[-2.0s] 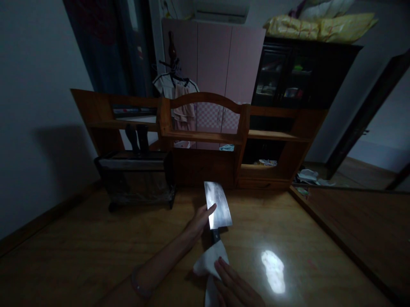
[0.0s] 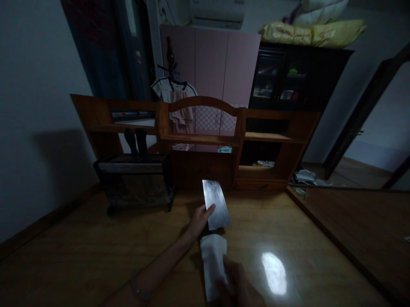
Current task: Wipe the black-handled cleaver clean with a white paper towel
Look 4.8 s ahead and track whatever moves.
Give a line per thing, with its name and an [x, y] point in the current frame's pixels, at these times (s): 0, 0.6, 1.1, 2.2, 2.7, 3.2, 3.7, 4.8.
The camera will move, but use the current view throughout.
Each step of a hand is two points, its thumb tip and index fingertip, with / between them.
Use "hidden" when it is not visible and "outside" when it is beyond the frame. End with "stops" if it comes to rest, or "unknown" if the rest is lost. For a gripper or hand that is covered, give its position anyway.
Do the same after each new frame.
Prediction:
white paper towel: [214, 264] [214, 263] [230, 250] [209, 249] [211, 245] [211, 244] [210, 246] [211, 239]
right hand: [224, 279]/[224, 255] [236, 292]/[219, 267] [252, 272]/[244, 252] [226, 269]/[205, 240] [227, 266]/[210, 239] [227, 266]/[210, 239] [222, 267]/[204, 246] [223, 264]/[202, 240]

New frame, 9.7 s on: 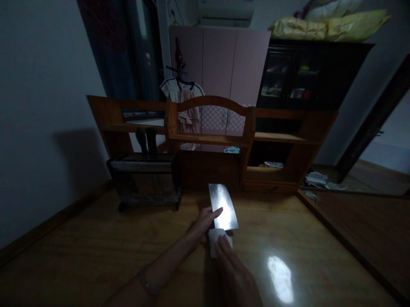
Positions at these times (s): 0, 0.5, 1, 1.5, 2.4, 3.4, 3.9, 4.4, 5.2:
white paper towel: [219, 242] [223, 267] [222, 247] [220, 250] [225, 253] hidden hidden [247, 248] [219, 264]
right hand: [232, 268]/[216, 242] [228, 289]/[215, 273] [236, 271]/[222, 250] [228, 269]/[214, 253] [238, 280]/[225, 259] unknown

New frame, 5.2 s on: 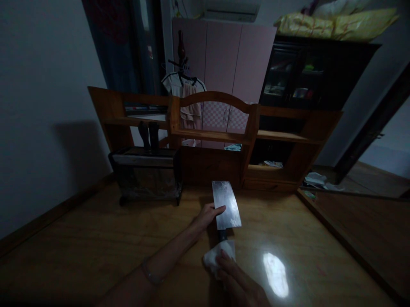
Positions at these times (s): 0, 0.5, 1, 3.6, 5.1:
black-handled cleaver: [226, 220] [226, 220] [226, 221] [218, 218] [217, 218]
white paper towel: [219, 258] [231, 255] [244, 251] hidden [215, 261]
left hand: [228, 207]/[226, 210] [228, 207]/[226, 210] [227, 207]/[226, 209] [218, 197]/[222, 207] [217, 196]/[221, 206]

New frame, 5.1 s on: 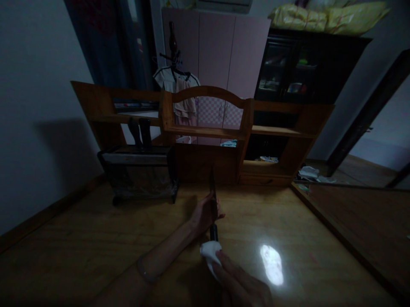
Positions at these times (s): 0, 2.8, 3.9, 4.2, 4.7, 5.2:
black-handled cleaver: [213, 214] [214, 217] [220, 209] [219, 213] stops
white paper towel: [211, 256] [239, 269] [214, 231] [216, 236] [220, 261] hidden
left hand: [213, 193]/[217, 202] [214, 194]/[218, 200] [220, 199]/[218, 206] stops
right hand: [233, 285]/[213, 266] [249, 272]/[245, 252] [230, 252]/[212, 228] [225, 259]/[209, 241] [224, 284]/[213, 268] unknown

